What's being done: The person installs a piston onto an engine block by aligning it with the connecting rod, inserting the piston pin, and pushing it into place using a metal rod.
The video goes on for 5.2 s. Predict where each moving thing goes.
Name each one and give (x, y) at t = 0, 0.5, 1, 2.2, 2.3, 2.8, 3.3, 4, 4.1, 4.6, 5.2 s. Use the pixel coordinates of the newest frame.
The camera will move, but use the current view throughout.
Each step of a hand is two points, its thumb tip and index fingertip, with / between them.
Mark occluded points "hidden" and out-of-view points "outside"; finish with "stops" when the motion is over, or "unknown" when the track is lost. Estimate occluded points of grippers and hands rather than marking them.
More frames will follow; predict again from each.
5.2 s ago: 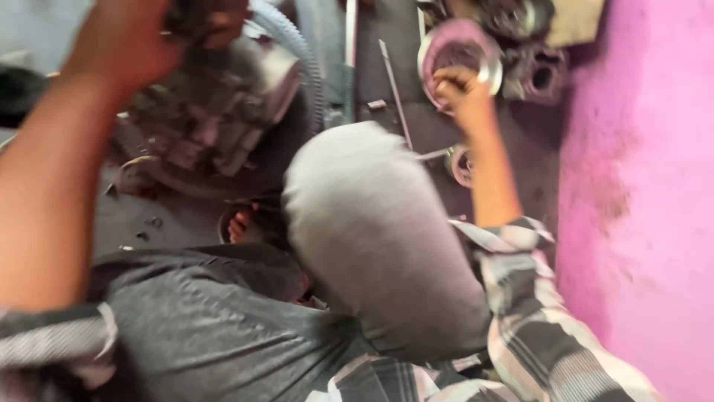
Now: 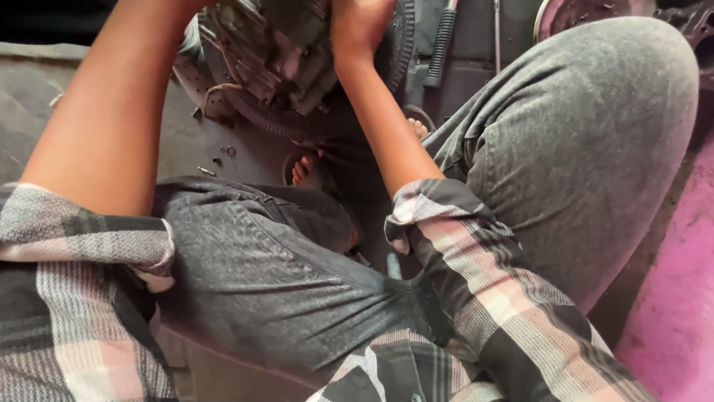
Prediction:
right hand: outside/(347, 5) (343, 6)/(349, 39) (346, 5)/(341, 25) (355, 7)/outside (354, 8)/outside (360, 7)/outside (361, 6)/outside (356, 10)/(365, 0) (356, 9)/outside (354, 10)/(363, 5) (349, 8)/(361, 8)

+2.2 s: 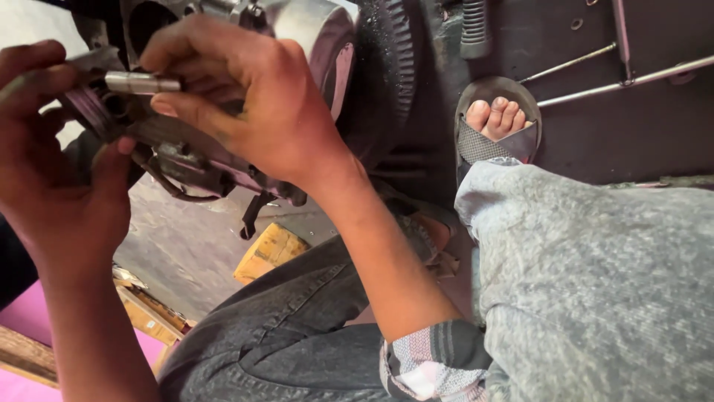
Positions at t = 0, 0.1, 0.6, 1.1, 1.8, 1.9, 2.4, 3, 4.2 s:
grey metal piston: (95, 98) (91, 96) (90, 93) (83, 91) (96, 87) (96, 86) (102, 87) (104, 91) (123, 84)
shiny steel piston pin: (143, 83) (142, 80) (149, 79) (150, 76) (150, 101) (150, 97) (141, 94) (144, 98) (165, 93)
left hand: (125, 143)/(73, 102) (125, 144)/(72, 103) (127, 147)/(67, 103) (118, 150)/(58, 105) (127, 148)/(68, 102) (128, 148)/(70, 101) (130, 145)/(79, 98) (122, 138)/(83, 96) (119, 146)/(106, 89)
right hand: (157, 101)/(149, 52) (157, 102)/(153, 57) (160, 98)/(161, 60) (161, 97)/(160, 59) (159, 115)/(156, 76) (157, 113)/(155, 77) (156, 120)/(159, 94) (147, 119)/(164, 96) (171, 114)/(169, 82)

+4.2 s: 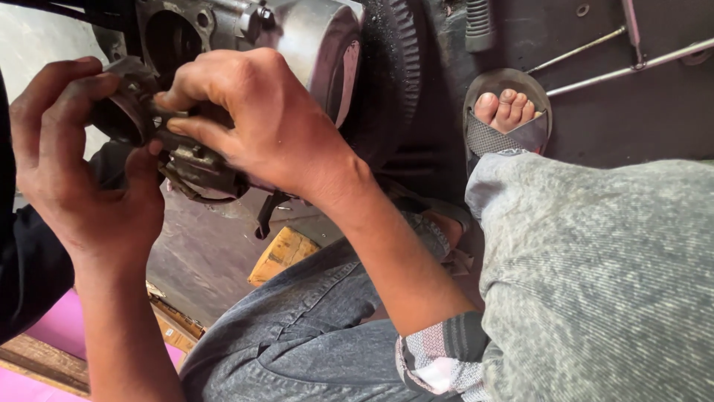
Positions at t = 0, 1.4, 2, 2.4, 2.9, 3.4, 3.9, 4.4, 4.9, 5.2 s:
grey metal piston: (126, 103) (142, 110) (148, 112) (147, 113) (144, 107) (106, 146) outside outside outside outside
shiny steel piston pin: (163, 109) (194, 96) (190, 112) (188, 119) (188, 115) (150, 136) outside hidden hidden outside
left hand: (129, 162)/(110, 110) (158, 146)/(126, 100) (162, 153)/(136, 103) (161, 152)/(131, 103) (141, 160)/(134, 102) (127, 179)/(81, 131) outside outside outside outside
right hand: (171, 129)/(166, 98) (196, 115)/(176, 71) (184, 123)/(191, 100) (181, 132)/(186, 106) (178, 123)/(190, 109) (142, 148)/(131, 123) outside unknown

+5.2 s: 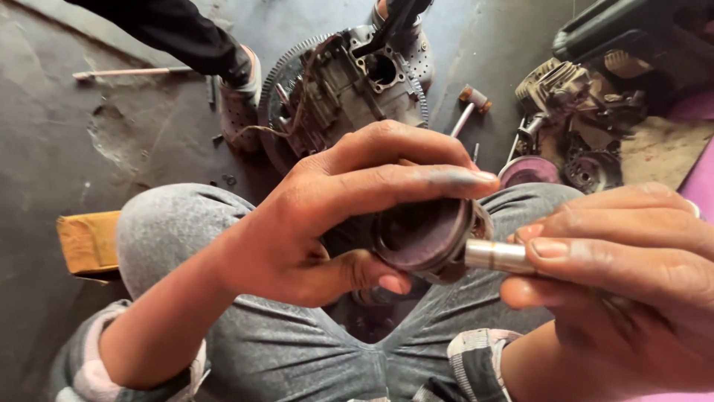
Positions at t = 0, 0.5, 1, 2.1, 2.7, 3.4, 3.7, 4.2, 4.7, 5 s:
grey metal piston: (433, 232) (408, 224) (401, 221) (381, 100) (381, 95) (386, 105) (401, 112) (419, 165) (377, 116) (379, 99)
shiny steel piston pin: (508, 258) (497, 243) (486, 236) (447, 146) (433, 141) (443, 147) (444, 146) (433, 147) (423, 147) hidden
left hand: (402, 307)/(456, 184) (377, 292)/(439, 168) (343, 268)/(417, 173) (341, 88)/(389, 95) (356, 103)/(371, 77) (381, 130)/(367, 77) (412, 167)/(394, 54) (432, 230)/(418, 104) (415, 150)/(371, 69) (393, 93)/(374, 56)
right hand: (488, 287)/(548, 245) (480, 262)/(517, 239) (494, 256)/(517, 230) (439, 153)/(476, 122) (423, 145)/(449, 139) (431, 148)/(456, 122) (445, 143)/(453, 126) (444, 178)/(424, 167) (384, 152)/(422, 101) (372, 130)/(385, 85)

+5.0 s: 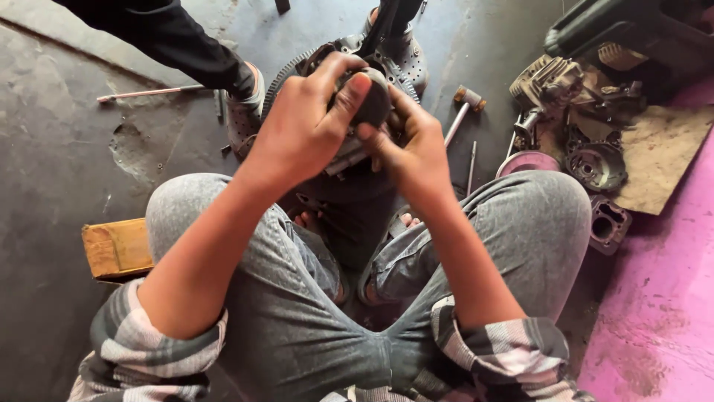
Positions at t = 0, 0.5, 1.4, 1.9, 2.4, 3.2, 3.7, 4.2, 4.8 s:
grey metal piston: (366, 98) (388, 83) (349, 63) (354, 74) (347, 77) (357, 78) (361, 69) (358, 67) (369, 73)
shiny steel piston pin: hidden hidden (371, 82) (370, 91) (363, 92) (369, 97) (372, 88) (370, 85) (382, 89)
metal T-handle wrench: (472, 170) (472, 170) (472, 170) (472, 170) (472, 170) (460, 170) (426, 138) (359, 180) (361, 174)
left hand: (376, 89)/(360, 64) (379, 124)/(414, 61) (355, 79)/(354, 58) (353, 88)/(354, 63) (346, 93)/(346, 68) (352, 99)/(365, 61) (353, 89)/(365, 55) (351, 85)/(349, 63) (365, 94)/(365, 66)
right hand: (362, 129)/(373, 92) (394, 100)/(385, 100) (375, 94)/(383, 78) (407, 88)/(407, 86) (456, 186)/(480, 185) (463, 182)/(469, 168) (463, 121)/(461, 131) (404, 163)/(384, 181) (409, 163)/(388, 181)

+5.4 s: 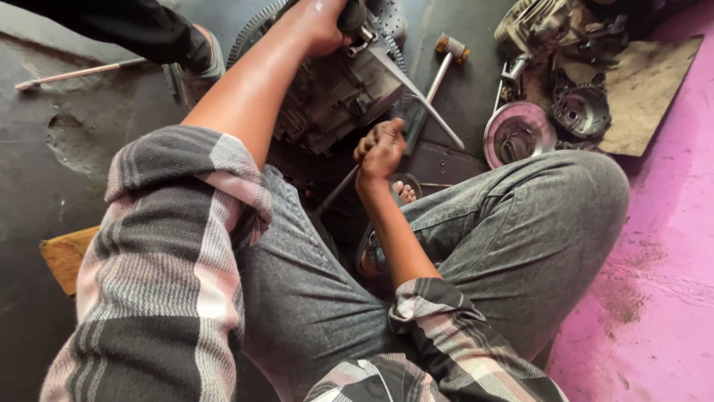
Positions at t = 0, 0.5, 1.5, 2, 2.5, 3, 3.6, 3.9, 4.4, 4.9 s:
grey metal piston: (351, 18) (354, 15) (352, 18) (355, 13) (357, 14) (358, 13) (356, 10) (356, 10) (359, 2) outside
shiny steel piston pin: (367, 35) (368, 33) (367, 34) (369, 29) (370, 29) (371, 27) (373, 15) (374, 11) hidden hidden
metal T-handle wrench: (385, 136) (389, 133) (379, 131) (371, 130) (375, 126) (377, 126) (389, 124) (390, 120) (401, 109) (411, 117)
left hand: (352, 40)/(350, 6) (354, 39)/(351, 1) (352, 38)/outside (353, 36)/outside (355, 36)/(353, 4) (356, 31)/(348, 8) (359, 21)/(346, 11) (354, 17)/(346, 18) (358, 10)/(352, 8) (364, 11)/outside
right hand: (405, 119)/(382, 139) (411, 119)/(386, 133) (403, 111)/(377, 127) (398, 114)/(374, 131) (401, 112)/(376, 129) (403, 111)/(376, 128) (407, 109)/(382, 124) (413, 106)/(386, 120) (411, 98)/(388, 114) (412, 98)/(389, 119)

